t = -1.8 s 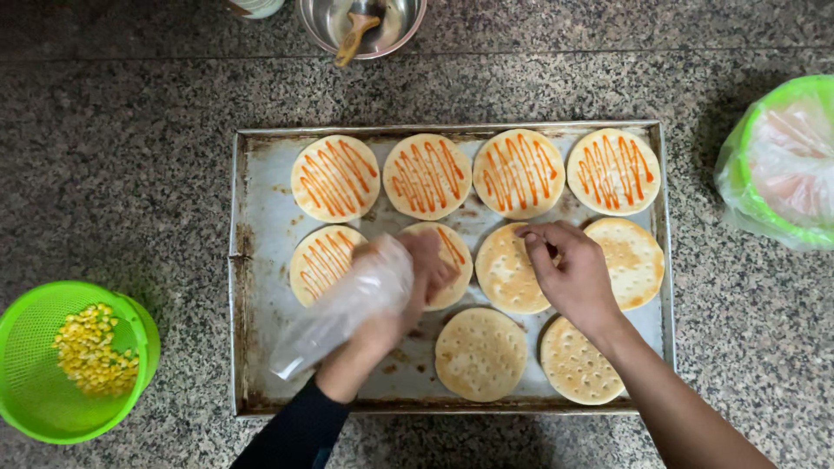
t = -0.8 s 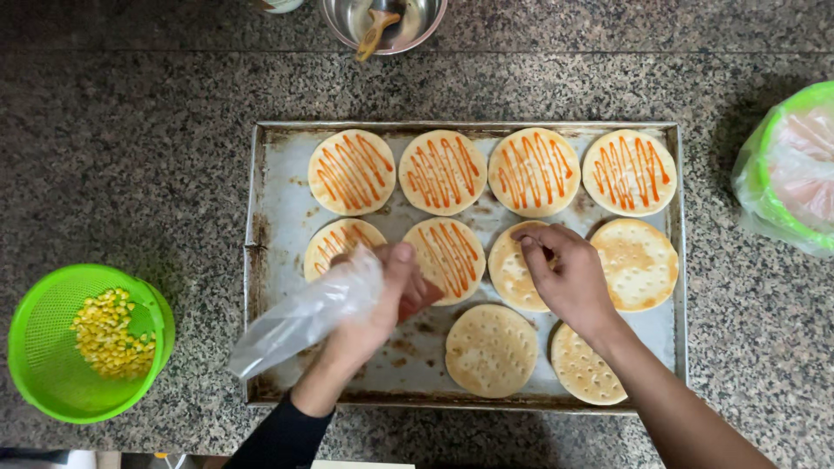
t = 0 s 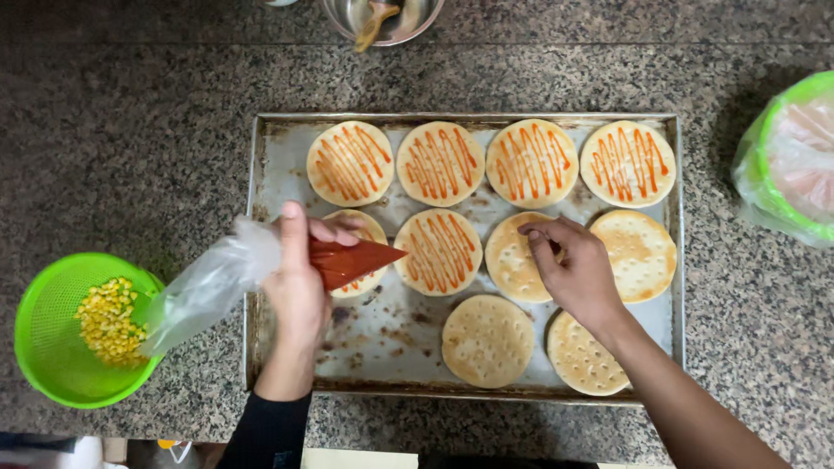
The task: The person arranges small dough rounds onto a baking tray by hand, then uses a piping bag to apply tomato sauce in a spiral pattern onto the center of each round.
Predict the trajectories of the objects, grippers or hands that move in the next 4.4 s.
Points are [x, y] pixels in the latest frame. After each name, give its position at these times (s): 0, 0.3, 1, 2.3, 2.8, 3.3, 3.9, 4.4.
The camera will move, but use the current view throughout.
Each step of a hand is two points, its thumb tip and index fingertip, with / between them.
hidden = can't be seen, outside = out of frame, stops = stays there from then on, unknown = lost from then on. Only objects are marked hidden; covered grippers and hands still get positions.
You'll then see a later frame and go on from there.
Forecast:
clear piping bag of tomato sauce: [276, 266] [370, 255] [465, 254] [435, 285] [404, 260] [536, 262] [573, 245] [583, 286]
left hand: [290, 212]/[325, 240] [371, 199]/[403, 231] [512, 193]/[519, 226] [488, 226]/[493, 266] [447, 215]/[455, 259] [565, 213]/[578, 251] [646, 207]/[643, 244] [658, 231]/[641, 264]
right hand: [533, 235]/[524, 230] [597, 240]/[590, 233] [605, 279]/[606, 251] [629, 261]/[617, 246] [683, 245]/[681, 229] [706, 253]/[690, 232] [715, 255]/[692, 235] [714, 254]/[694, 232]

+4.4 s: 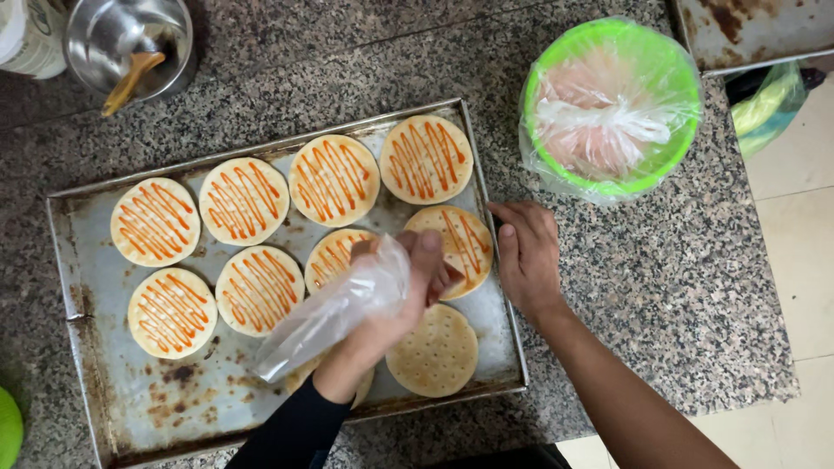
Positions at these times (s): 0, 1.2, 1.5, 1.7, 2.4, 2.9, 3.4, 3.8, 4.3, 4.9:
clear piping bag of tomato sauce: [367, 293] [320, 304] [296, 301] [277, 313] [383, 390] [324, 386] [343, 409] [293, 395] [296, 412] [182, 432]
left hand: [423, 223]/[432, 254] [365, 237]/[383, 277] [320, 234]/[354, 270] [277, 254]/[324, 276] [437, 333]/[452, 363] [385, 329]/[408, 362] [409, 347]/[417, 379] [363, 352]/[375, 359] [347, 355]/[361, 380] [192, 378]/[249, 394]
right hand: [507, 224]/[492, 205] [507, 221]/[492, 203] [510, 220]/[492, 203] [511, 223]/[495, 207] [523, 291]/[514, 267] [520, 290]/[511, 263] [520, 288]/[509, 263] [515, 287]/[504, 262] [512, 280]/[502, 256] [469, 274]/[473, 259]

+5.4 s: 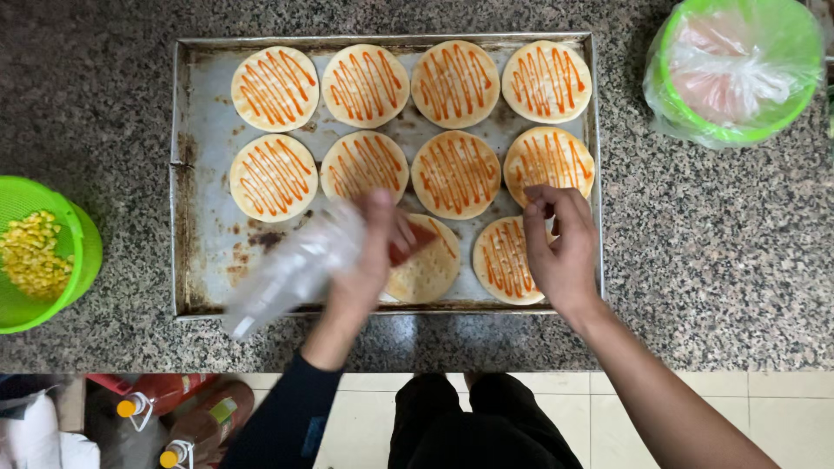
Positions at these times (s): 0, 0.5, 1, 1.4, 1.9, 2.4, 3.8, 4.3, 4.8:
clear piping bag of tomato sauce: [332, 254] [323, 271] [315, 292] [323, 309] [279, 309] [259, 305] [271, 314] [314, 398] [405, 380]
left hand: [387, 200]/[397, 240] [386, 218]/[393, 258] [386, 247]/[388, 265] [374, 239]/[385, 274] [334, 248]/[355, 287] [271, 254]/[307, 282] [196, 268]/[239, 286] [212, 299]/[276, 326] [351, 324]/[449, 304]
right hand: [534, 205]/[529, 193] [514, 210]/[511, 198] [504, 212]/[496, 202] [490, 219]/[485, 211] [477, 225]/[472, 217] [454, 239]/[451, 230] [440, 255]/[423, 246] [516, 320]/[503, 295] [569, 253]/[564, 247]

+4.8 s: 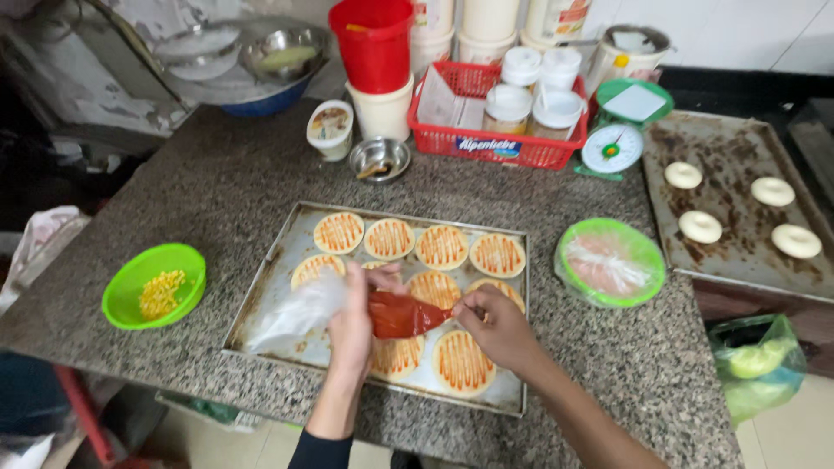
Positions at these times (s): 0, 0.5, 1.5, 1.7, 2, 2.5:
clear piping bag of tomato sauce: [354, 313] [371, 238] [421, 68] [422, 68] [432, 89] [444, 56]
left hand: [344, 265]/[382, 279] [391, 198]/[414, 244] [440, 76]/[433, 87] [449, 78]/[443, 85] [446, 114]/[435, 108] [501, 88]/[500, 72]
right hand: [457, 311]/[459, 315] [461, 274]/[457, 279] [510, 153]/[483, 160] [516, 158]/[492, 164] [526, 166]/[504, 172] [552, 166]/[535, 168]

